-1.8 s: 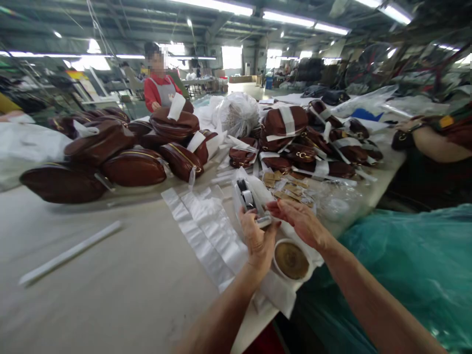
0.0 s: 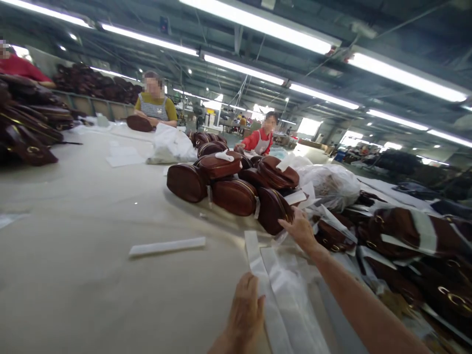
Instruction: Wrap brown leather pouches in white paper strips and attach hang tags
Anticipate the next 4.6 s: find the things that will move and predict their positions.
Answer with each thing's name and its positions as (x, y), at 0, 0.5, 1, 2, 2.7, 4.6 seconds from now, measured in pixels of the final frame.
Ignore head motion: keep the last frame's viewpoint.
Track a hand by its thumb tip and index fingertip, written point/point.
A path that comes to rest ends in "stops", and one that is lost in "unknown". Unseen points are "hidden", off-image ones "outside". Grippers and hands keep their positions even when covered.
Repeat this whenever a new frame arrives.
brown leather pouch: (274, 210) (284, 209) (232, 353) outside outside outside
right hand: (281, 221)/(289, 210) (288, 205)/(296, 205) outside/(262, 340) outside outside/(240, 344) (283, 343)/outside

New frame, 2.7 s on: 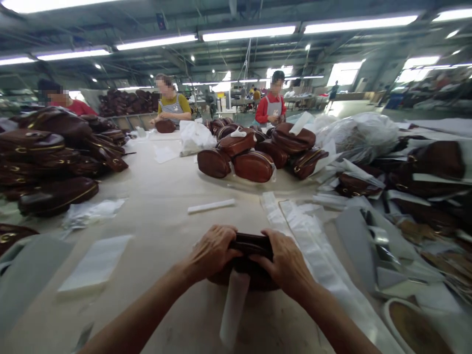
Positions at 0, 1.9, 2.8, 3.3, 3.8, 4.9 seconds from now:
brown leather pouch: (247, 260) (251, 267) (238, 257) (235, 265) (234, 265) (240, 257)
short folded white paper strip: (211, 206) (211, 206) (220, 199) (221, 242) (227, 247) (240, 236)
left hand: (238, 247)/(236, 238) (241, 261)/(234, 251) (232, 254)/(236, 249) (230, 264)/(229, 257) (233, 264)/(233, 249) (229, 241)/(228, 232)
right hand: (252, 250)/(259, 236) (287, 236)/(296, 245) (224, 207)/(227, 210) (250, 249)/(239, 247) (259, 254)/(242, 248) (289, 258)/(286, 248)

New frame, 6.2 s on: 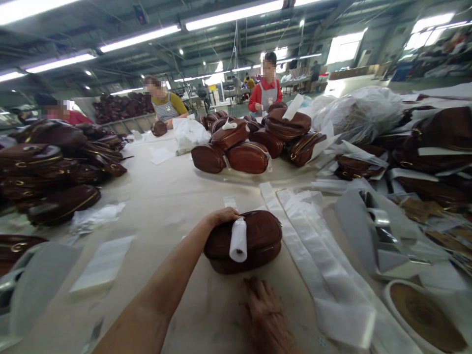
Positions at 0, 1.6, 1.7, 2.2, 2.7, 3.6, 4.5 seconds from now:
brown leather pouch: (243, 242) (241, 248) (241, 249) (241, 253) (245, 254) (247, 252) (243, 255)
long white paper wrapping strip: (249, 278) (231, 206) (231, 206) (231, 206) (230, 204) (232, 204) (225, 220)
left hand: (249, 222)/(239, 225) (239, 226)/(240, 229) (239, 226)/(240, 229) (238, 228)/(235, 232) (239, 227)/(235, 230) (239, 228)/(235, 230) (233, 227)/(230, 225)

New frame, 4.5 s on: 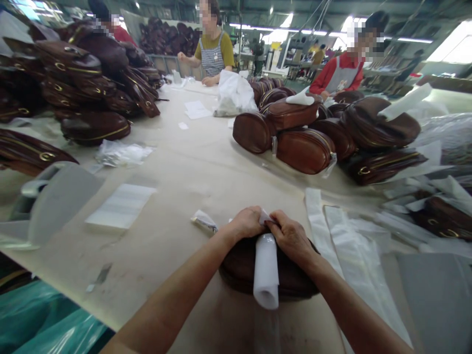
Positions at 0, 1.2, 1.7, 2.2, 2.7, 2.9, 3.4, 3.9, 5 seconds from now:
long white paper wrapping strip: (265, 220) (269, 234) (273, 245) (273, 247) (274, 252) (276, 257) (278, 261) (278, 252) hidden
left hand: (266, 227)/(261, 223) (280, 273)/(278, 276) (278, 280)/(275, 271) (278, 281)/(274, 252) (283, 288)/(277, 265) (274, 301)/(278, 282) (260, 300)/(274, 290) (264, 295)/(273, 285) unknown
right hand: (269, 223)/(269, 225) (270, 231)/(272, 206) (280, 252)/(269, 234) (280, 267)/(267, 255) (288, 291)/(269, 276) (297, 307)/(275, 282) (293, 306)/(273, 284) (292, 301)/(272, 283) (370, 227)/(359, 217)

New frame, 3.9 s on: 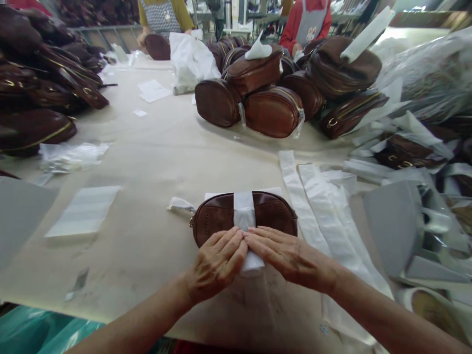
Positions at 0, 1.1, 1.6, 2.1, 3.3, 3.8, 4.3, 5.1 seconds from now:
brown leather pouch: (244, 224) hidden hidden (242, 215) stops
short folded white paper strip: hidden (383, 161) (395, 163) hidden (248, 243) stops
right hand: (265, 252)/(246, 243) (334, 173)/(325, 166) (351, 158)/(355, 156) unknown

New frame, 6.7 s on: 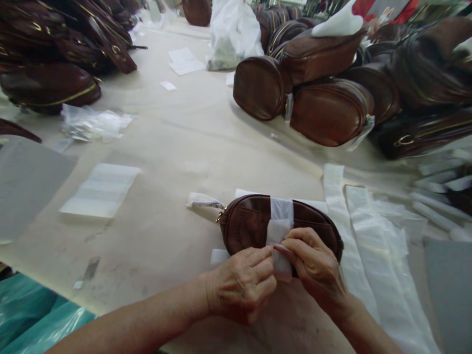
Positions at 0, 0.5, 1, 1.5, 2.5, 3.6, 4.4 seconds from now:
brown leather pouch: (280, 232) (284, 231) (285, 234) (278, 235) (282, 243) (279, 236) (282, 234)
long white paper wrapping strip: (280, 231) (283, 224) (285, 226) (283, 228) (295, 238) (280, 227) (281, 227)
left hand: (268, 290)/(267, 288) (280, 277)/(288, 268) (277, 281)/(288, 262) (279, 278)/(289, 263) (281, 277)/(302, 272) (279, 276)/(286, 261) (283, 281)/(289, 262)
right hand: (285, 244)/(281, 254) (287, 240)/(283, 250) (290, 232)/(288, 239) outside outside (370, 326)/(374, 328) (284, 224)/(289, 213)

